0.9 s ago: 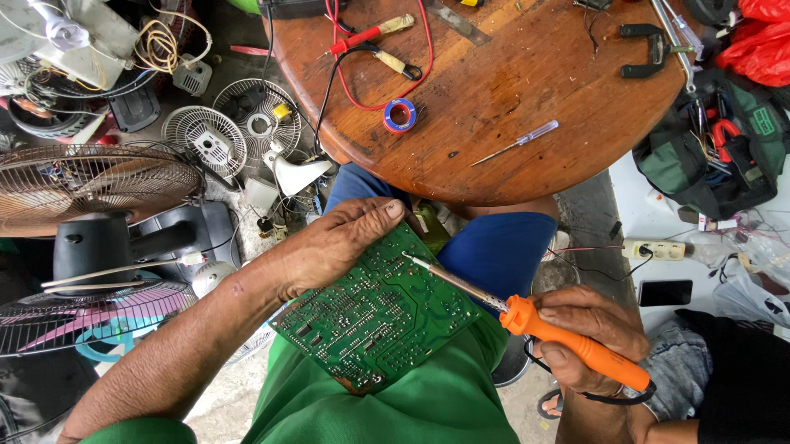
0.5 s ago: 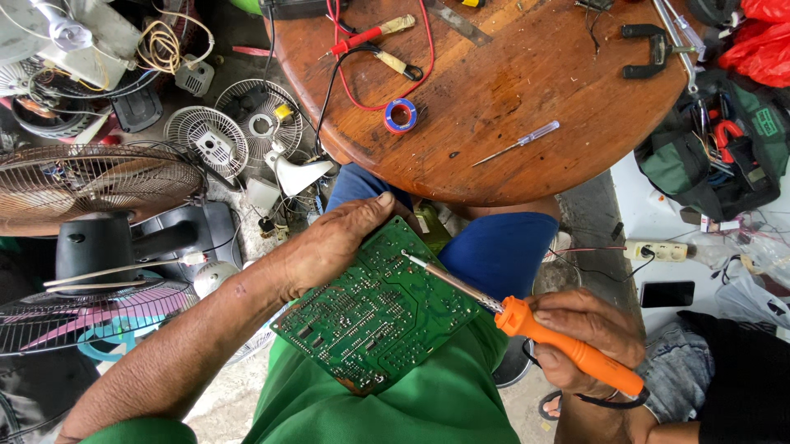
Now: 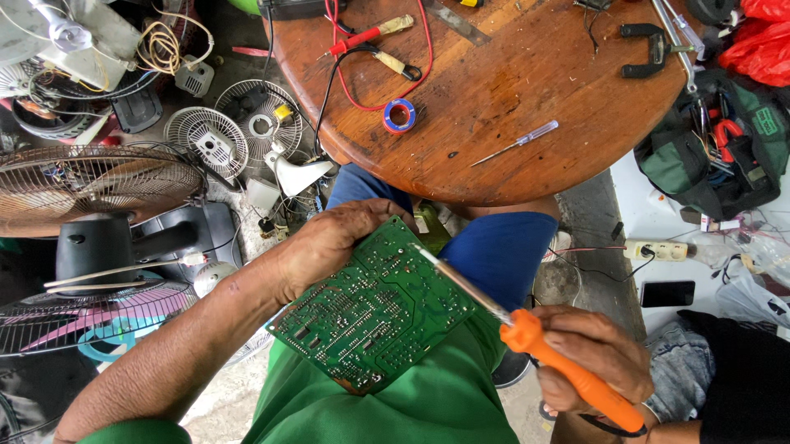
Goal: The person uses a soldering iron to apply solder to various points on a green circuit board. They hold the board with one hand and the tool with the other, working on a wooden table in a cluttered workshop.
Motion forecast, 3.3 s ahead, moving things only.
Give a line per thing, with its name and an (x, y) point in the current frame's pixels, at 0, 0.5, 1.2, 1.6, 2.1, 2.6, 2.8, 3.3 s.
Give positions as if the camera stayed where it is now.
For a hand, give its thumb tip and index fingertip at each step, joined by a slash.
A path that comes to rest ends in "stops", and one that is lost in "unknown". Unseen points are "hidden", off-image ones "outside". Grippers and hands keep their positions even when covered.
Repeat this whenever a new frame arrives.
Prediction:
green circuit board: (372, 307) (358, 300) (368, 308) (366, 306) (409, 251) (433, 224) (412, 248) (402, 271)
orange-handled soldering iron: (530, 337) (490, 243) (477, 248) (486, 248) (537, 168) (464, 309) (536, 307) (528, 301)
left hand: (382, 227)/(412, 228) (368, 216)/(392, 220) (344, 245)/(390, 229) (358, 200)/(400, 237) (352, 142)/(400, 187) (355, 127)/(389, 162) (342, 125)/(391, 164) (376, 145)/(403, 179)
right hand: (541, 368)/(554, 336) (458, 281)/(484, 272) (462, 287)/(483, 281) (463, 283)/(486, 280) (487, 211)/(522, 195) (465, 365)/(484, 332) (545, 346)/(566, 321) (518, 339)/(545, 329)

